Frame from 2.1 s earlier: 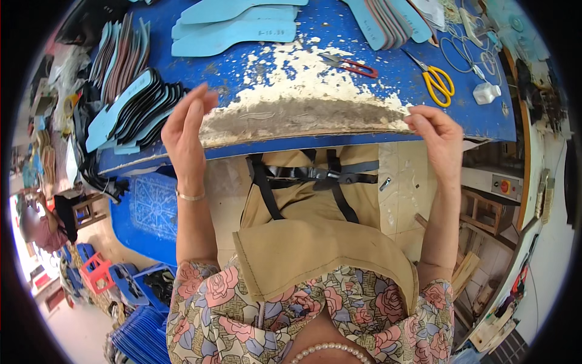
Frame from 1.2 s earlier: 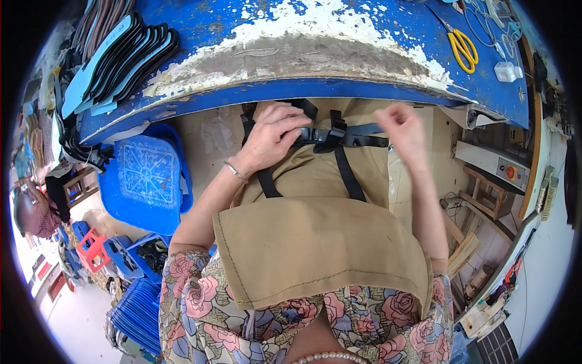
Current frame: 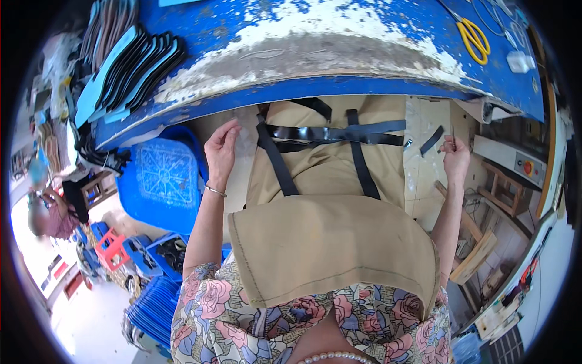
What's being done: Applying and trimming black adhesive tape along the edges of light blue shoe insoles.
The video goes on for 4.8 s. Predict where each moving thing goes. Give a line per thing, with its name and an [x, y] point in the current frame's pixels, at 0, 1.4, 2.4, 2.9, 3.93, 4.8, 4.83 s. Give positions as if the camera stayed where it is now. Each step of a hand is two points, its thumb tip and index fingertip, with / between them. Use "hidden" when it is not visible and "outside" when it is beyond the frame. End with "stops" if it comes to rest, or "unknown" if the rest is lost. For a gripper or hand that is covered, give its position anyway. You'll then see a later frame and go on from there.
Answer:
red-handled thread snips: [452, 143] [461, 135] [356, 153] [379, 162] [409, 173] [467, 28] [462, 24]
long black tape strip: hidden hidden [281, 145] [232, 174] [304, 165] [400, 81] [398, 77]
left hand: [235, 129]/[236, 120] [258, 136]/[261, 130] [196, 122]/[214, 106] [76, 188]/[77, 186] [301, 177]/[293, 174] [362, 142]/[369, 126] [353, 120]/[362, 99]
right hand: [446, 142]/[446, 138] [459, 139]/[461, 133] [339, 166]/[336, 159] [356, 170]/[355, 167] [388, 179]/[386, 168] [438, 16]/[426, 13] [436, 14]/[424, 10]

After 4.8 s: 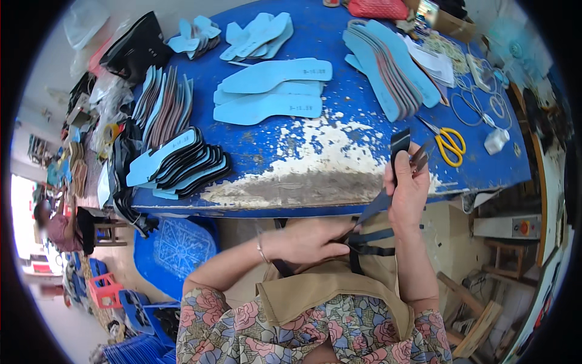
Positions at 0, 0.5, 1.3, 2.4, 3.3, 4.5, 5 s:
red-handled thread snips: [419, 158] [406, 156] [376, 156] [356, 139] hidden [333, 197] [358, 196]
long black tape strip: [376, 205] [385, 169] [371, 200] [374, 180] [308, 155] [318, 173] [314, 194]
light blue insole: [275, 75] [280, 74] [317, 160] [328, 168] [265, 149] [241, 161] [299, 226]
left hand: [346, 237]/[354, 220] [265, 77]/[255, 64] [300, 162]/[301, 124] [310, 169]/[311, 160] [285, 165]/[292, 127] [251, 139]/[264, 143] [312, 223]/[309, 211]
right hand: [404, 152]/[397, 150] [388, 151]/[388, 150] [353, 159]/[354, 159] [340, 157]/[344, 156] [321, 161]/[323, 154] [309, 196]/[307, 195] [335, 204]/[333, 195]

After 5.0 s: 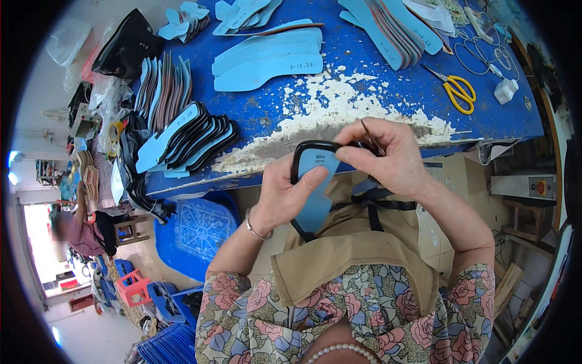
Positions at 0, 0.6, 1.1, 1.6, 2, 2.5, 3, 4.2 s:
red-handled thread snips: [371, 141] [360, 157] [343, 197] [364, 187] hidden hidden hidden [343, 158]
long black tape strip: [326, 145] [319, 130] [304, 142] [297, 140] [305, 173] [295, 67] [310, 63] [342, 46]
light blue insole: [315, 182] [315, 184] [309, 193] [304, 185] [266, 168] [261, 134] [283, 150] [294, 155]
left hand: [327, 175]/[323, 164] [305, 152]/[313, 153] [319, 170]/[314, 166] [322, 189]/[324, 183] [253, 160]/[271, 158] [217, 106]/[231, 108] [239, 117]/[254, 120] [306, 140]/[305, 142]
right hand: [348, 152]/[345, 143] [333, 164]/[332, 163] [325, 199]/[326, 191] [347, 198]/[347, 199] [366, 216]/[349, 203] [383, 40]/[384, 47] [315, 130]/[313, 127] [320, 163]/[336, 175]

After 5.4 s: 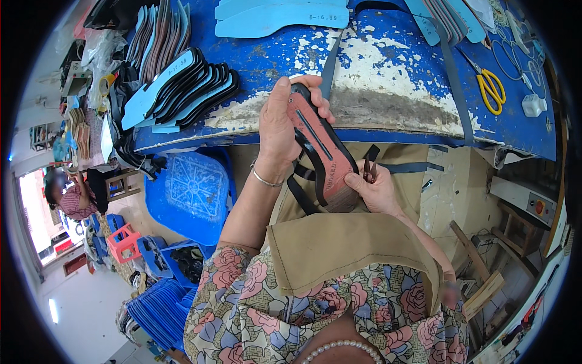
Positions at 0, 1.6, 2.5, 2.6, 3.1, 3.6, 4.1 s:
red-handled thread snips: [369, 171] hidden [395, 61] [397, 60] [388, 61] [397, 69] hidden
long black tape strip: [400, 9] [510, 209] [401, 123] [400, 117] [396, 122] [410, 118] [351, 83]
light blue insole: [322, 148] [154, 85] stops
light blue insole: hidden outside [343, 82] [346, 80] [339, 75] [358, 82] [352, 90]
left hand: [277, 77]/[319, 81] outside [302, 82]/[322, 53] [307, 80]/[325, 45] [331, 79]/[327, 26] [332, 76]/[342, 67] [336, 84]/[337, 75]

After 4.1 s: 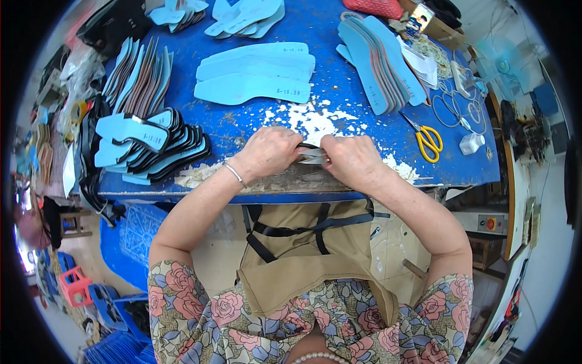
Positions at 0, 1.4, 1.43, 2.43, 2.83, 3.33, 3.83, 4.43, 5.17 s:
red-handled thread snips: hidden [340, 182] [335, 182] [364, 193] [332, 213] [333, 224] [346, 212] [472, 77] [433, 111]
long black tape strip: [312, 150] [312, 151] [314, 151] [323, 152] [306, 161] [310, 164] [316, 207] [362, 96] [317, 125]
light blue insole: [311, 156] [241, 111] [241, 111] [307, 199] [299, 210] [299, 207] [285, 191] [254, 130] [268, 166]
left hand: [298, 151]/[299, 143] [275, 106]/[284, 113] [270, 102]/[280, 109] [311, 173]/[309, 172] [319, 192]/[313, 188] [322, 223]/[319, 213] [305, 189]/[303, 179] [230, 91]/[248, 96] [244, 126]/[257, 130]
right hand: [330, 156]/[335, 152] [319, 182]/[316, 182] [313, 184]/[310, 186] [341, 193]/[339, 191] [309, 212]/[311, 209] [315, 225]/[318, 218] [325, 220]/[324, 219] [461, 66]/[459, 67] [308, 165]/[302, 142]

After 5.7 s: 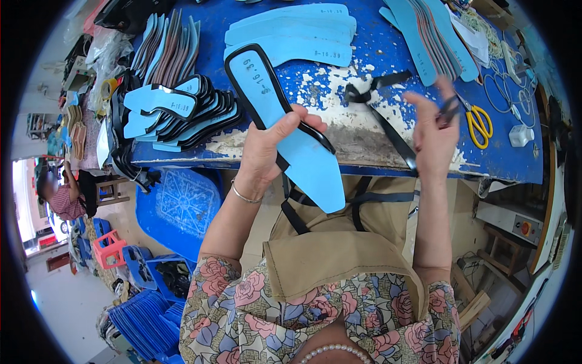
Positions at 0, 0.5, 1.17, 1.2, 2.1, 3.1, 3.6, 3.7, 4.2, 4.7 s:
red-handled thread snips: [447, 111] [361, 164] [352, 191] [352, 189] [366, 183] [415, 139] [417, 81] [413, 76] hidden [428, 93]
long black tape strip: [366, 98] [366, 105] [366, 105] [366, 105] [366, 105] [366, 105] [369, 105] [368, 104] [486, 156] [415, 151]
light blue insole: [286, 130] [302, 144] [309, 150] [309, 150] [315, 172] [169, 80] [157, 96] stops
light blue insole: [296, 51] [296, 51] [296, 51] [296, 51] [296, 51] [296, 51] [296, 51] [296, 51] [287, 45] [316, 55]
left hand: [293, 113]/[301, 111] [320, 143]/[322, 138] [320, 142]/[324, 145] [322, 144]/[326, 147] [278, 103]/[310, 127] [193, 88]/[172, 65] [328, 91]/[330, 74] [340, 83]/[341, 68] [314, 53]/[311, 34] [324, 72]/[328, 50]
right hand: [419, 104]/[422, 91] [340, 176]/[350, 183] [335, 189]/[349, 191] [334, 187]/[349, 190] [353, 186]/[349, 183] [394, 136]/[388, 137] [408, 81]/[416, 77] [405, 78]/[414, 77] unknown

